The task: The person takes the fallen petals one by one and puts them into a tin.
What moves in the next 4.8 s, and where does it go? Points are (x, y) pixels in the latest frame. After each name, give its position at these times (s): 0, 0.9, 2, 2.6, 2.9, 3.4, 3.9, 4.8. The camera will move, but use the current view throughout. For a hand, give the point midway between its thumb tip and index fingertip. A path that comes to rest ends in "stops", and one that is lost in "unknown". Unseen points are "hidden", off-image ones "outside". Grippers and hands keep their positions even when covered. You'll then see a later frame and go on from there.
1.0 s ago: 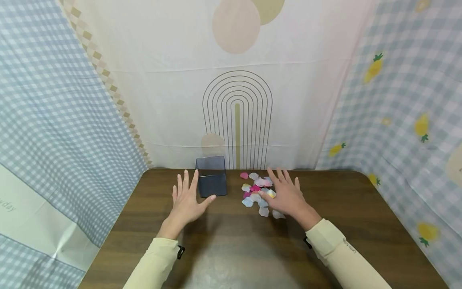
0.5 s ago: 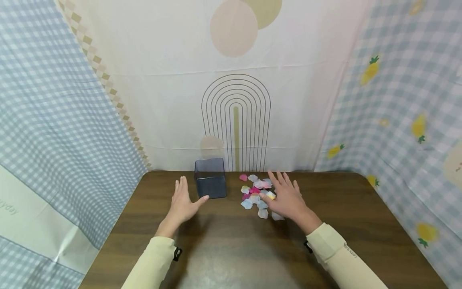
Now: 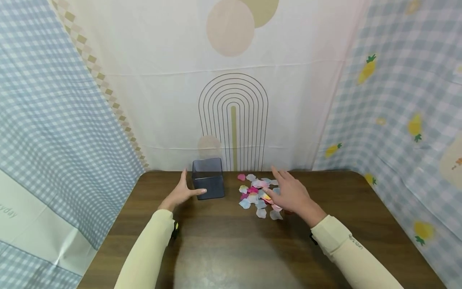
dark translucent plastic box: (208, 179) (210, 179) (217, 194) stops
left hand: (196, 178) (205, 178) (211, 193) stops
right hand: (270, 178) (275, 178) (273, 186) (255, 198) (254, 201) (255, 200) (252, 200) (253, 195)

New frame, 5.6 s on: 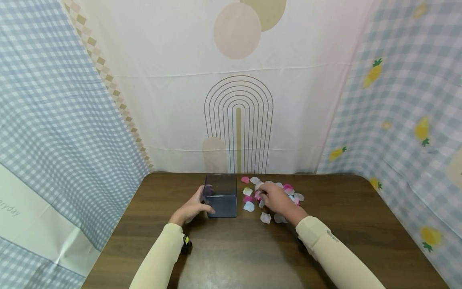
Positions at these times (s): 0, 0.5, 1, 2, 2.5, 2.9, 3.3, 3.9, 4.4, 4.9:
white and pale blue petals: (258, 191) (261, 188) (260, 186) (223, 180) (220, 185) (219, 189) (219, 193) (218, 193) (218, 198) (215, 203)
right hand: (261, 194) (264, 189) (263, 184) (226, 176) (221, 182) (221, 188) stops

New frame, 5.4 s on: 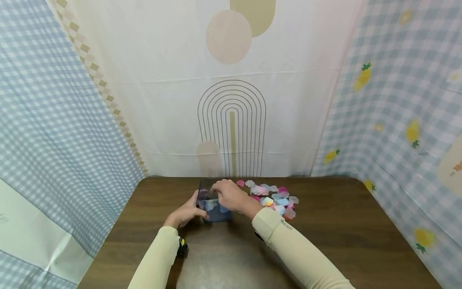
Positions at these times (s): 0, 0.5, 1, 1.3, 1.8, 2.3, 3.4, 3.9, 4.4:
right hand: (216, 192) (241, 174) (278, 186) (277, 190) (268, 198) (249, 203) (244, 208) stops

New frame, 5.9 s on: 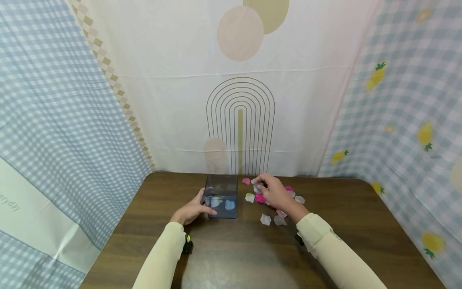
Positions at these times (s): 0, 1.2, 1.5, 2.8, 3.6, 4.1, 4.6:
light blue petal: (254, 182) (234, 184) (223, 185) (220, 198) (221, 207) stops
right hand: (258, 185) (235, 180) (223, 182) (219, 189) (218, 188) (219, 181) (260, 176)

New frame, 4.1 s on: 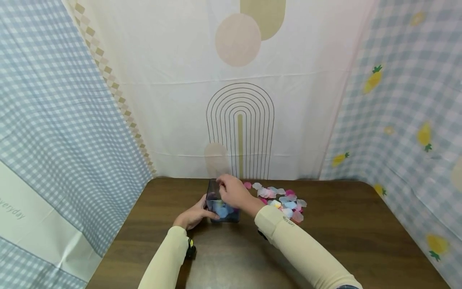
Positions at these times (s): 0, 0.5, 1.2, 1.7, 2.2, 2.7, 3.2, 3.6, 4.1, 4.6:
white petal: (267, 224) (267, 224) (267, 224) (267, 224) (267, 224) (268, 222) (268, 222) (268, 223) (262, 201) (262, 193)
right hand: (220, 185) (261, 179) (275, 195) (274, 214) (270, 222) (271, 220) (271, 220) (271, 221) (264, 198) (264, 190)

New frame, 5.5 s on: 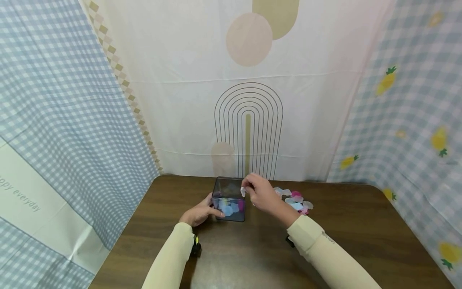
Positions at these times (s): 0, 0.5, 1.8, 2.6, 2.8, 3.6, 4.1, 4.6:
white petal: (243, 192) (233, 188) (227, 194) (233, 209) stops
right hand: (246, 187) (236, 184) (229, 192) (228, 192) (227, 193) (226, 192) (226, 192) (232, 182)

